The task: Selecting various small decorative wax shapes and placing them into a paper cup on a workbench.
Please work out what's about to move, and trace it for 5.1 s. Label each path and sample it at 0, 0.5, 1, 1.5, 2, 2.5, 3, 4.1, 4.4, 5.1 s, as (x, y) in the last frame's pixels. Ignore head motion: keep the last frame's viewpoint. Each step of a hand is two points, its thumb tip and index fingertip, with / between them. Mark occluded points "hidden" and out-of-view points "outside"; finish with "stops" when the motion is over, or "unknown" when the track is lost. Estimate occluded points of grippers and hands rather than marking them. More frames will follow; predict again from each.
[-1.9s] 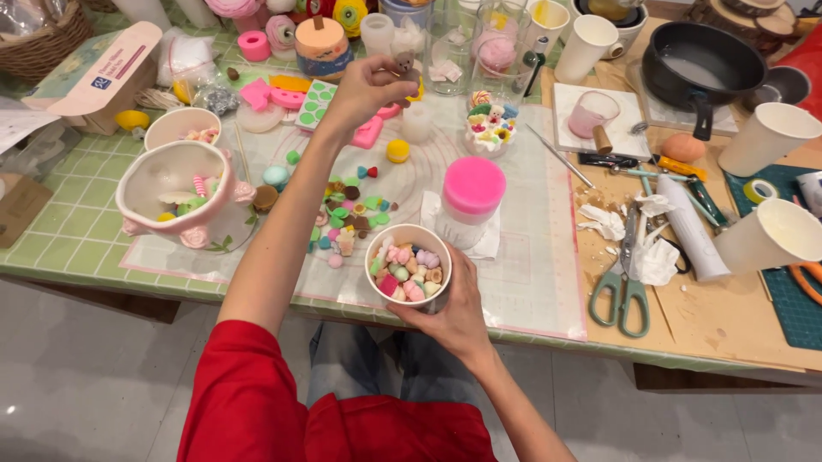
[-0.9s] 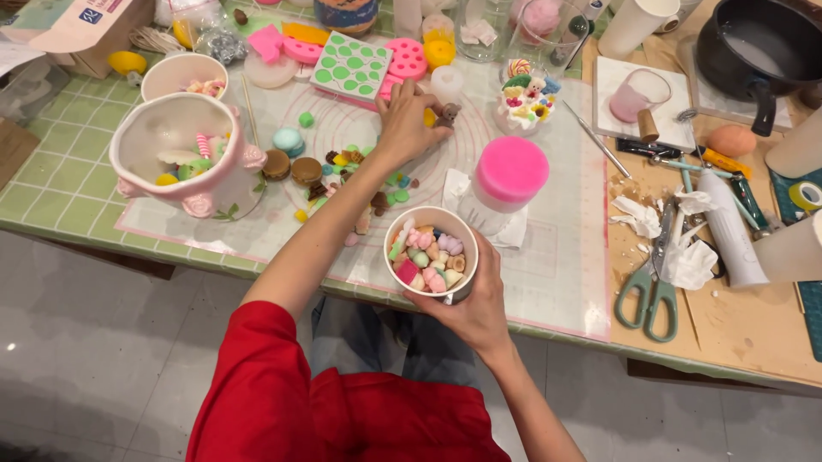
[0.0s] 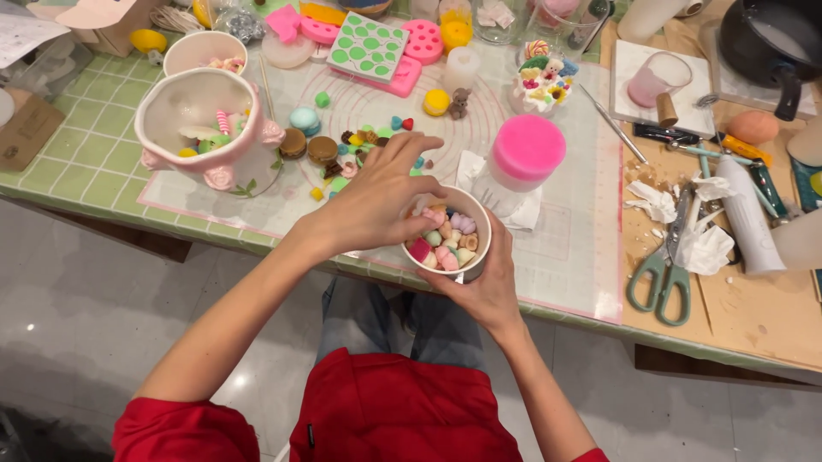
paper cup of wax shapes: (447, 232) (441, 233) (442, 235) (438, 230) (440, 228) (438, 229) (437, 230) (445, 249) (444, 251) (444, 245)
small tan wax shape: hidden hidden hidden hidden hidden (526, 128) (464, 203) hidden hidden hidden
pink wax figurine: (435, 216) (431, 211) hidden hidden hidden (451, 262) stops
left hand: (432, 227)/(434, 201) (432, 222)/(423, 205) (440, 244)/(432, 218) (433, 223)/(425, 214) (438, 209)/(429, 198) (526, 119)/(523, 115) (466, 200)/(465, 186) (439, 240)/(444, 228) (429, 273)/(451, 249) (447, 254)/(446, 233)

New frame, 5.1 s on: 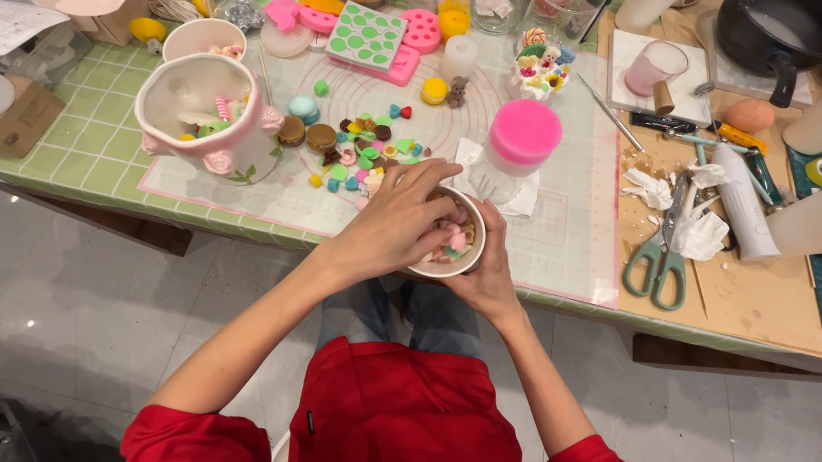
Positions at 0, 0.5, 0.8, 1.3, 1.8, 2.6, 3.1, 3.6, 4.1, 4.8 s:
pink wax figurine: (456, 239) (456, 239) (456, 239) (456, 239) (450, 223) (475, 108) (538, 93) stops
left hand: (447, 242)/(447, 221) (446, 252)/(448, 231) (454, 239)/(448, 225) (428, 254)/(447, 236) (449, 234)/(453, 210) (465, 110)/(472, 104) (535, 97)/(537, 80) (534, 103)/(530, 86) (534, 114)/(545, 86) (536, 102)/(540, 78)

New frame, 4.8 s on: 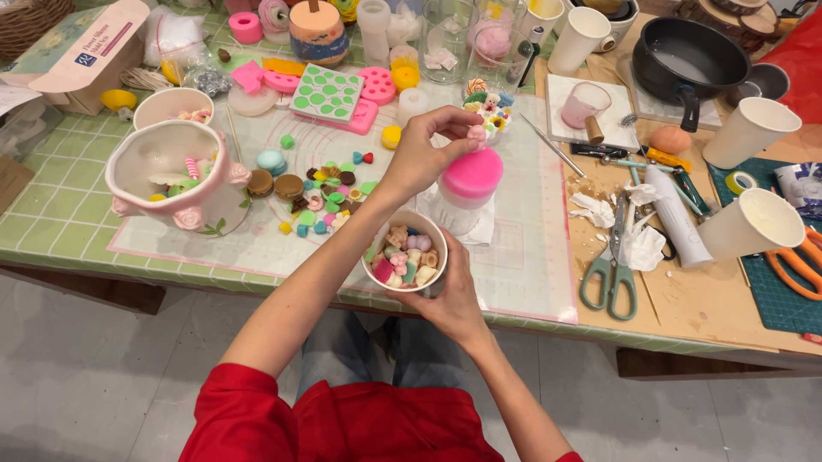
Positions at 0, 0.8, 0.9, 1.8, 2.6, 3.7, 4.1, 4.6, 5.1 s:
paper cup of wax shapes: (405, 253) (405, 253) (406, 252) (403, 263) (426, 254) (423, 256) stops
pink wax figurine: (477, 135) (466, 124) (459, 118) (352, 183) (368, 260) hidden hidden hidden hidden
left hand: (480, 142)/(481, 122) (460, 120)/(466, 108) (452, 115)/(458, 103) (344, 185)/(347, 164) (366, 263)/(364, 249) (435, 287)/(425, 260) (399, 258)/(417, 235) (410, 250)/(406, 237) (404, 255)/(417, 234)
right hand: (390, 294)/(435, 227) (391, 295)/(437, 227) (391, 295)/(435, 227) (397, 300)/(436, 233) (405, 288)/(462, 223) (407, 292)/(447, 229) (408, 288)/(446, 229) stops

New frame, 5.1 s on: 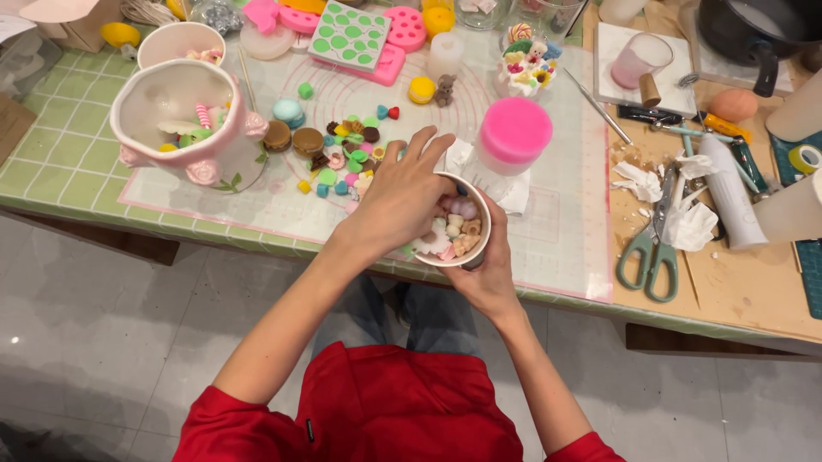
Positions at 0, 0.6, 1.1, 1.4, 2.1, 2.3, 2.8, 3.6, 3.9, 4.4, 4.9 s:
small pale pink wax animal: hidden (448, 198) (439, 152) (516, 110) (528, 112) (526, 110) (521, 103) stops
round peach wax biscuit: hidden hidden hidden hidden hidden hidden hidden hidden hidden (470, 216) (474, 248)
left hand: (429, 219)/(445, 198) (443, 207)/(444, 195) (430, 154)/(439, 145) (517, 104)/(514, 92) (520, 109)/(527, 91) (519, 129)/(519, 102) (519, 117)/(519, 102) (433, 214)/(434, 202) (432, 215)/(434, 204) (464, 222)/(458, 204) (424, 219)/(434, 207)

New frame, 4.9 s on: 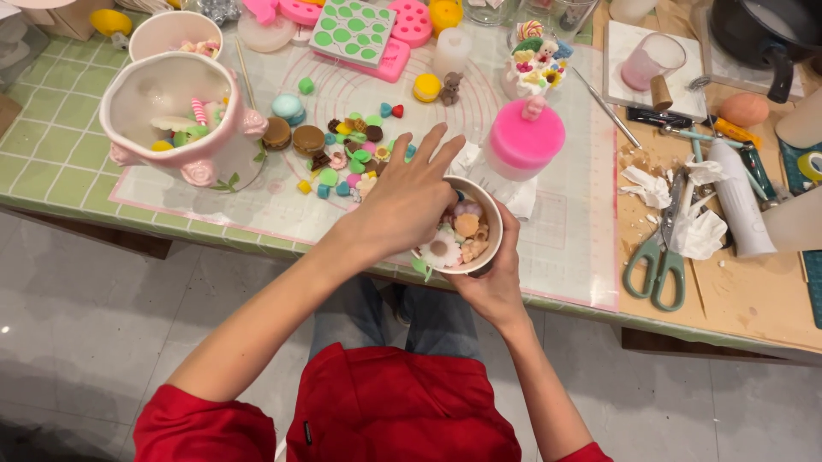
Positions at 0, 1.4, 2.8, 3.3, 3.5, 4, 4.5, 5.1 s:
paper cup of wax shapes: (457, 227) (467, 220) (474, 251) (466, 247) (463, 244) (464, 242) (473, 246) (471, 244)
white wax daisy with green stem: (438, 249) (458, 253) (507, 283) (486, 287) (485, 283) (486, 284) (504, 278) (498, 271)
left hand: (429, 222)/(439, 210) (451, 224)/(449, 205) (447, 237)/(467, 224) (444, 234)/(441, 224) (440, 234)/(445, 218) (445, 223)/(451, 210) (453, 233)/(465, 209) (450, 219)/(460, 200)
right hand: (435, 260)/(490, 198) (450, 266)/(457, 241) (507, 277)/(513, 265) (480, 282)/(491, 273) (479, 277)/(490, 269) (479, 279)/(490, 272) (493, 272)/(506, 264) (491, 264)/(501, 255)

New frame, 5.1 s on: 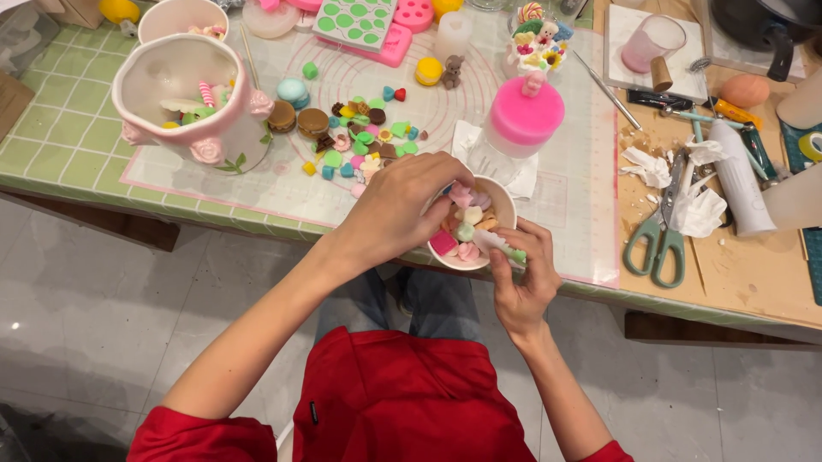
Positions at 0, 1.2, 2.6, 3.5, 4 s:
paper cup of wax shapes: (471, 223) (466, 219) (458, 199) (464, 200) (468, 201)
white wax daisy with green stem: (497, 245) (489, 240) (470, 206) (456, 216) (390, 136)
small knobbly pink wax shape: (460, 195) (452, 199) (452, 164) hidden hidden
left hand: (450, 199)/(460, 180) (444, 203)/(456, 188) (441, 173)/(458, 165) (440, 214)/(465, 187) (397, 148)/(392, 139)
right hand: (491, 245)/(501, 236) (481, 244)/(497, 230) (473, 224)/(486, 206) (440, 239)/(506, 164) (443, 238)/(500, 168)

